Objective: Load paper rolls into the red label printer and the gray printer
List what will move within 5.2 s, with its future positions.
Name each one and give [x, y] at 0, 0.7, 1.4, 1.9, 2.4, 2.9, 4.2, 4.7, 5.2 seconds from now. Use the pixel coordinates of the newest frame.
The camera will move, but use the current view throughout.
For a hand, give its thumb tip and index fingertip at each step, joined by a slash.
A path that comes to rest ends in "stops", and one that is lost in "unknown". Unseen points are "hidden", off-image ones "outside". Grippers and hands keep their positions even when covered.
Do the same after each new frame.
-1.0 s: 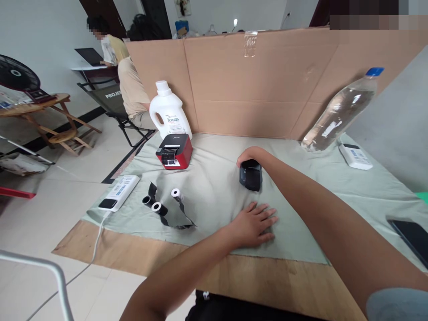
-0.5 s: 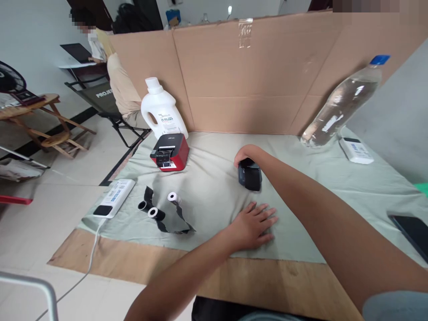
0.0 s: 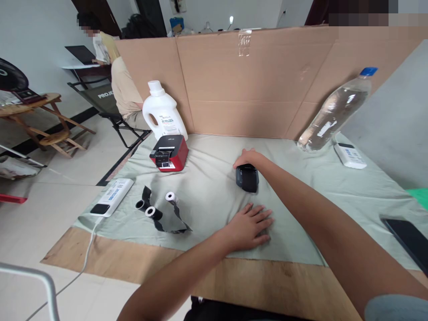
black paper roll with white core: hidden hidden [246, 168] [249, 165] [249, 151] [159, 171] [177, 183] stops
left hand: [271, 238]/[275, 220] [237, 177]/[238, 172] [238, 148]/[240, 155] [245, 168]/[246, 165] [246, 157]/[246, 151] [168, 167]/[158, 172] [179, 183]/[178, 179] [148, 190]/[138, 195] [156, 202]/[146, 207]
right hand: [232, 166]/[237, 155] [261, 169]/[258, 165] [255, 173]/[257, 157] [253, 173]/[257, 158] [253, 172]/[258, 157] [253, 171]/[257, 157] [253, 171]/[255, 159] stops

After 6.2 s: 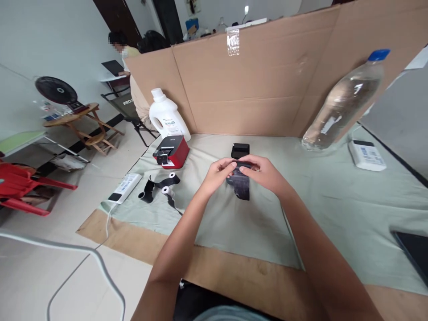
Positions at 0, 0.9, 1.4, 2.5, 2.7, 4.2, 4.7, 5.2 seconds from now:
gray portable printer: [240, 156] [240, 156] [240, 156] [238, 168] [238, 167] [235, 174] [281, 168] [334, 174]
black paper roll with white core: [243, 167] [236, 176] [233, 171] [238, 163] [238, 163] hidden hidden hidden
left hand: [239, 163]/[239, 163] [238, 181]/[239, 172] [237, 178]/[233, 169] [233, 182]/[240, 177] [235, 179]/[240, 177] [223, 176]/[226, 179] [228, 179]/[231, 182] [229, 179]/[231, 183]
right hand: [240, 168]/[237, 163] [242, 179]/[238, 174] [244, 171]/[241, 165] [242, 165]/[242, 161] [242, 160]/[249, 152] [228, 167]/[236, 162] [269, 165]/[276, 153] [320, 164]/[331, 156]

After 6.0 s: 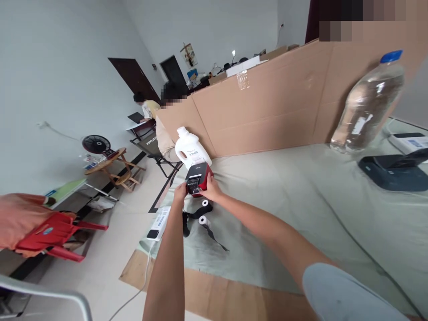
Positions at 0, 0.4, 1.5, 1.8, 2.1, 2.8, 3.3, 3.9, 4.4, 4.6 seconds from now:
red label printer: [198, 179] [225, 170] [272, 183] [273, 184] [273, 183] [268, 182] [271, 187] [270, 183] [268, 182] [270, 178]
black paper roll with white core: [206, 206] [206, 206] [206, 206] [206, 206] [206, 206] [206, 206] [206, 206] [206, 206] [226, 193] [237, 186]
black paper roll with white core: hidden hidden hidden hidden [271, 184] [268, 175] [238, 177] [198, 192] stops
left hand: [187, 179]/[190, 183] [213, 175]/[217, 180] [257, 199]/[261, 189] [260, 201]/[261, 189] [260, 201]/[261, 188] [260, 201]/[262, 189] [260, 200]/[262, 189] [260, 199]/[263, 188] [262, 202]/[261, 188] [261, 202]/[261, 191]
right hand: [198, 192]/[206, 172] [232, 185]/[237, 162] [283, 203]/[287, 179] [284, 203]/[288, 178] [299, 191]/[287, 181] [268, 178]/[264, 177] [234, 177]/[232, 171] [198, 192]/[195, 188] unknown

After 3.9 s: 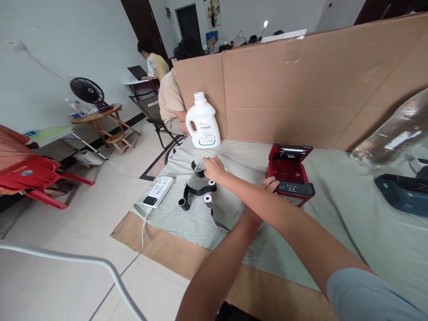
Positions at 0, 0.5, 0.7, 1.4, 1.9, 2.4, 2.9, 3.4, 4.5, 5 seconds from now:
black paper roll with white core: [212, 185] [242, 178] [260, 173] [287, 174] [291, 180] [291, 180] [291, 180] [291, 180] [300, 172] hidden
left hand: [273, 192]/[279, 181] [275, 195]/[278, 181] [274, 195]/[277, 184] [280, 199]/[284, 188] [285, 197]/[292, 193] [286, 206]/[294, 203] [281, 197]/[276, 171] [257, 188]/[259, 170] [295, 167]/[288, 165] [292, 190]/[274, 187]

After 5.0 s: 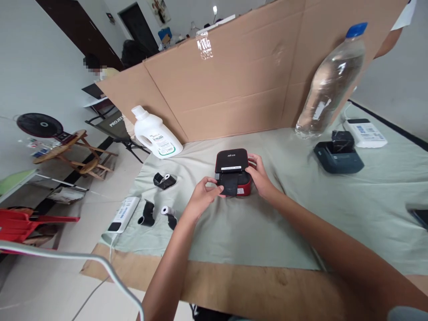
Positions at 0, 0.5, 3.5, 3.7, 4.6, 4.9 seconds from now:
gray portable printer: [338, 158] [338, 158] [338, 158] [338, 158] [246, 164] [233, 170]
red label printer: [233, 172] [233, 169] [162, 171] stops
left hand: [225, 184]/[217, 183] [221, 169]/[218, 170] [139, 170]/[140, 163] [220, 206]/[222, 188] [257, 250]/[260, 225] [257, 250]/[262, 229]
right hand: [245, 166]/[246, 154] [245, 168]/[246, 152] [183, 177]/[186, 161] [293, 150]/[310, 129] [241, 175]/[256, 165] [225, 180]/[242, 171]

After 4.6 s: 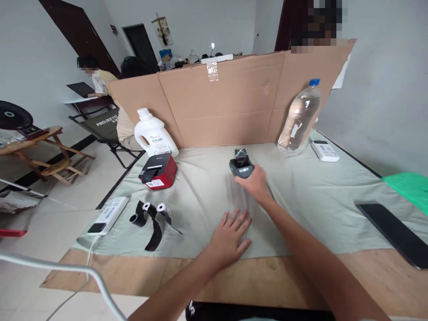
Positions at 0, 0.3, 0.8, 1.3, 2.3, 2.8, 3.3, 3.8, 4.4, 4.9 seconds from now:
gray portable printer: [241, 167] [229, 172] [226, 176] [227, 170] [227, 175] [226, 175] [227, 174] [226, 173] [224, 173] [222, 175]
left hand: [250, 242]/[253, 220] [251, 242]/[254, 224] [216, 182]/[218, 174] [217, 174]/[221, 177] [217, 174]/[221, 179] [218, 174]/[222, 181] [218, 175]/[222, 180] [214, 173]/[221, 175] [221, 177]/[226, 176] [218, 177]/[224, 175]
right hand: [237, 177]/[249, 169] [221, 181]/[237, 174] [232, 179]/[236, 169] [229, 184]/[235, 170] [229, 184]/[233, 171] [229, 184]/[233, 171] [229, 184]/[233, 171] [229, 183]/[234, 169] [237, 164]/[233, 161] [231, 174]/[229, 170]

